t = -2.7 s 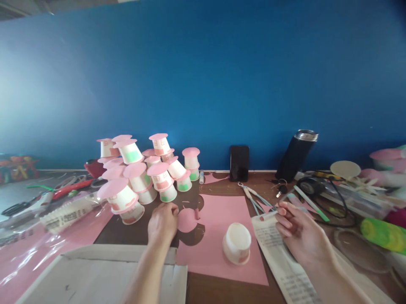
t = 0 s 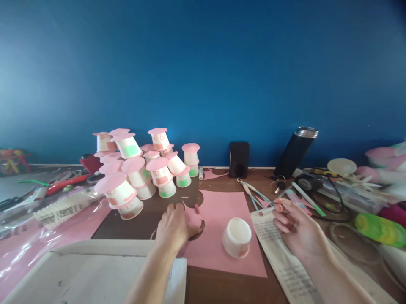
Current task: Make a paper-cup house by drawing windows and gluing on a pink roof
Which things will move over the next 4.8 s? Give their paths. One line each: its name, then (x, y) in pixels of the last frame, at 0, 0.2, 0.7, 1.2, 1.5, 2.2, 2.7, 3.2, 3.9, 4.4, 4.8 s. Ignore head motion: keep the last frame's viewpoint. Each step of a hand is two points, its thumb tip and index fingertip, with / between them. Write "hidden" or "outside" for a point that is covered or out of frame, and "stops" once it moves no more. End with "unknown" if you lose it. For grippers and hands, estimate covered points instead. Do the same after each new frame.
pink paper circle: (192, 220) (191, 221) (189, 223) (189, 220) (190, 218) (226, 221) (241, 237) (246, 225) (246, 228) (246, 232) (245, 232)
thin white tape backing strip: (266, 210) (266, 210) (266, 210) (265, 210) (266, 210) (276, 209) (246, 221) (264, 212) (270, 207) (266, 210) hidden
left hand: (198, 228)/(185, 214) (195, 228)/(184, 214) (190, 230)/(182, 221) (191, 228)/(188, 213) (190, 226)/(189, 205) (234, 229)/(219, 199) (250, 256)/(235, 211) (232, 223)/(226, 213) (229, 224)/(222, 222) stops
right hand: (283, 201)/(279, 201) (282, 201)/(278, 202) (281, 200)/(278, 201) (280, 202)/(276, 202) (280, 201)/(276, 202) (260, 218)/(254, 222) (250, 233)/(258, 247) (256, 221)/(256, 234) (264, 206)/(264, 220) (261, 208)/(261, 223) (253, 215)/(251, 215)

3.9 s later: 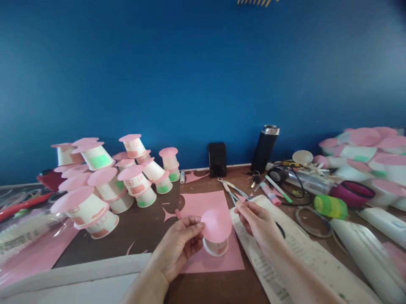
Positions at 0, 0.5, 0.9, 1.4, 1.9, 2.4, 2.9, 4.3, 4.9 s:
left hand: (205, 224)/(200, 223) (206, 226)/(200, 223) (208, 225)/(202, 224) (208, 226)/(202, 224) (209, 225)/(203, 225) (208, 225)/(203, 225) (201, 217)/(198, 214) (210, 231)/(216, 221) (210, 231)/(216, 220)
right hand: (236, 202)/(238, 215) (234, 204)/(236, 218) (227, 211)/(227, 211) (223, 219)/(224, 215) (222, 218)/(222, 219) (221, 218)/(220, 219) (222, 217)/(222, 216) (219, 228)/(213, 218) (214, 238)/(214, 218)

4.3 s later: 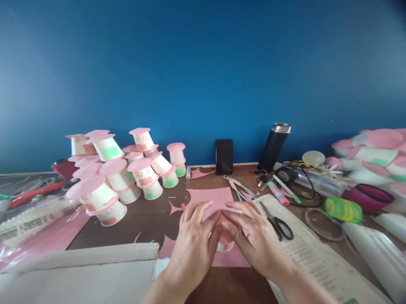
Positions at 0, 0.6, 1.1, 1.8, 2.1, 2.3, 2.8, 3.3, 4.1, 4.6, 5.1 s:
left hand: (218, 225)/(223, 216) (217, 225)/(222, 215) (219, 225)/(221, 212) (219, 226)/(223, 215) (220, 226)/(222, 213) (220, 226)/(222, 213) (216, 225)/(217, 211) (217, 226)/(214, 206) (222, 226)/(229, 211) (227, 233)/(226, 205) (228, 233)/(229, 214)
right hand: (226, 223)/(220, 213) (221, 232)/(221, 213) (222, 231)/(222, 213) (222, 234)/(222, 214) (220, 249)/(224, 212) (224, 251)/(224, 212) (231, 245)/(228, 208) (229, 252)/(235, 205) (228, 255)/(231, 222) (229, 267)/(232, 206) (226, 246)/(223, 217)

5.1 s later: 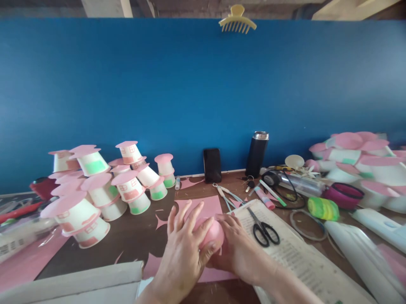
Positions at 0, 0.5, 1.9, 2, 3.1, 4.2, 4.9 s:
white paper cup: (214, 247) (216, 247) (220, 227) (220, 227) (216, 232) (210, 234) (210, 233)
pink paper circle: (211, 234) (211, 235) (213, 213) (214, 213) (209, 222) (204, 228) (205, 225)
left hand: (213, 241)/(214, 221) (211, 237)/(215, 220) (196, 239)/(212, 223) (197, 239)/(212, 222) (172, 237)/(175, 219) (203, 233)/(205, 215) (203, 233)/(203, 211)
right hand: (212, 257)/(210, 226) (210, 260)/(208, 226) (224, 230)/(222, 221) (224, 230)/(222, 221) (222, 238)/(216, 207) (217, 233)/(212, 209) (215, 233)/(213, 209)

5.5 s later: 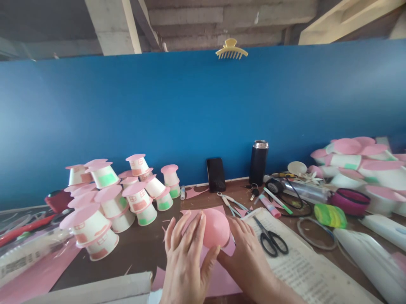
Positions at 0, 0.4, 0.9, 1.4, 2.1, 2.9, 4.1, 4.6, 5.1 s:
white paper cup: (219, 241) (219, 240) (215, 237) (219, 227) (228, 213) (238, 208) (232, 213) (229, 211) (224, 217)
pink paper circle: (213, 229) (213, 228) (206, 226) (220, 211) (228, 195) (238, 192) (226, 198) (232, 196) (227, 203)
left hand: (209, 241)/(206, 218) (210, 242)/(207, 217) (215, 243)/(215, 219) (204, 237)/(196, 211) (199, 238)/(203, 218) (200, 239)/(205, 222) (203, 241)/(210, 232) (204, 243)/(211, 236) (207, 238)/(204, 224)
right hand: (224, 243)/(221, 220) (225, 243)/(219, 225) (231, 247)/(218, 225) (220, 235)/(224, 232) (236, 209)/(226, 215) (246, 202)/(232, 206) (236, 205)/(227, 214) (233, 209)/(227, 212) (223, 227)/(227, 211)

